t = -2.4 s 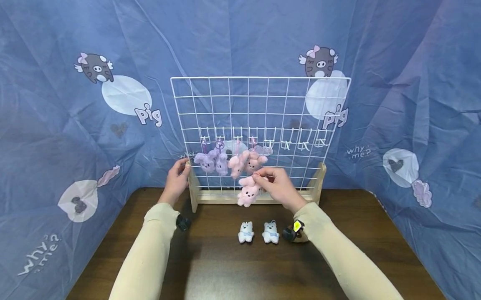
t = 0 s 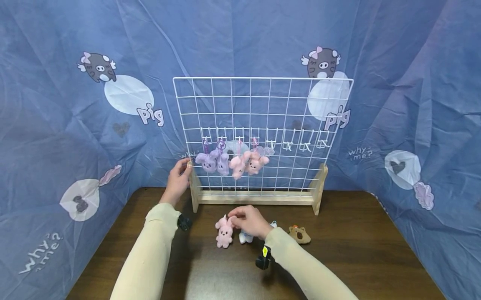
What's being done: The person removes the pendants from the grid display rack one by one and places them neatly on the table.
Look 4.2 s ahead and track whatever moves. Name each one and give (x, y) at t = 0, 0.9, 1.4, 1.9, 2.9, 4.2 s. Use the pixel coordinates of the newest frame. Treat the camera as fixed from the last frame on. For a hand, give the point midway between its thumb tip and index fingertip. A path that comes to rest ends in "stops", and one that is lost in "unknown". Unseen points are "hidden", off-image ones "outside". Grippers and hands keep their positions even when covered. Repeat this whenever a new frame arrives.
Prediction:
right hand: (228, 215) (229, 214) (238, 204) (251, 187) (256, 161) (249, 156)

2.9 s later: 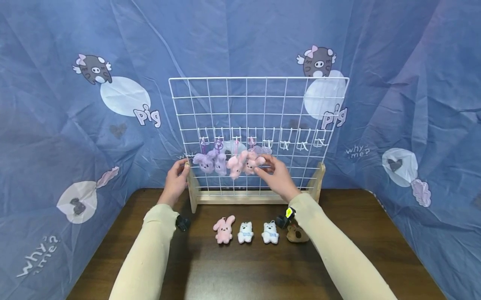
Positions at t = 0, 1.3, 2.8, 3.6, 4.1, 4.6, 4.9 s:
pink bunny plush pendant: (253, 163) (251, 167) (251, 178) (259, 198) (264, 214) (273, 233) (284, 245)
right hand: (254, 161) (247, 156) (250, 158) (255, 178) (259, 194) (267, 211) (275, 221)

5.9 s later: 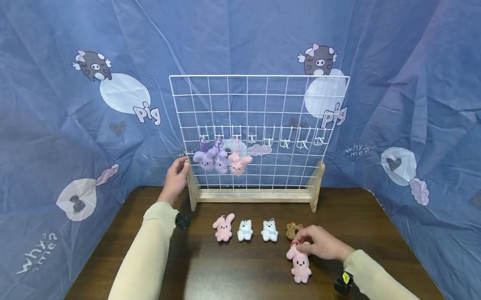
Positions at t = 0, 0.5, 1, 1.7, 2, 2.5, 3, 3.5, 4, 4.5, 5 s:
pink bunny plush pendant: (238, 163) (238, 163) (238, 163) (238, 163) (238, 163) (238, 163) (238, 163) (237, 163) (236, 167) (237, 170) (237, 174)
right hand: (290, 242) (291, 245) (293, 238) (281, 220) (272, 206) (258, 183) (245, 163) (236, 158) stops

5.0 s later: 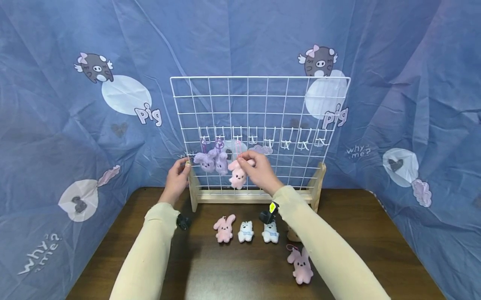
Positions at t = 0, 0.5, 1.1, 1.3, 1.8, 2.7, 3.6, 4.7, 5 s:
pink bunny plush pendant: (238, 175) (238, 177) (244, 198) (248, 206) (254, 224) (268, 257) (273, 270) (274, 263) (274, 263)
right hand: (235, 159) (235, 160) (242, 179) (245, 187) (249, 204) (262, 237) (267, 248) (271, 226) (265, 210)

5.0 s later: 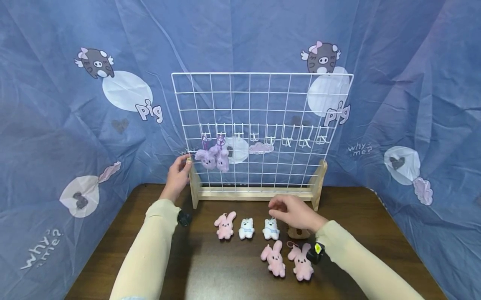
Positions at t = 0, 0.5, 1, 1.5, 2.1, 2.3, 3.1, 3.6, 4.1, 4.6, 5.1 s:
purple bunny plush pendant: (222, 161) (222, 161) (222, 161) (222, 161) (221, 159) (221, 162) (222, 167) (221, 168) (223, 173) (230, 188) (235, 208)
right hand: (266, 207) (250, 177) (236, 163) (226, 154) (221, 150) (220, 151) (217, 155) (217, 150) (220, 153) (227, 169) (232, 190)

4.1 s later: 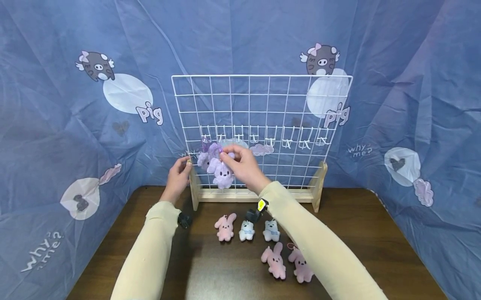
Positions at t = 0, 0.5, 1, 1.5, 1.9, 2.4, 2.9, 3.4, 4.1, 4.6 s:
purple bunny plush pendant: (222, 174) (230, 189) (235, 210) (241, 227) (242, 240) (241, 255) (242, 263) stops
right hand: (219, 155) (227, 170) (232, 191) (237, 208) (239, 221) (239, 236) (239, 244) (239, 247) (247, 230) (244, 211)

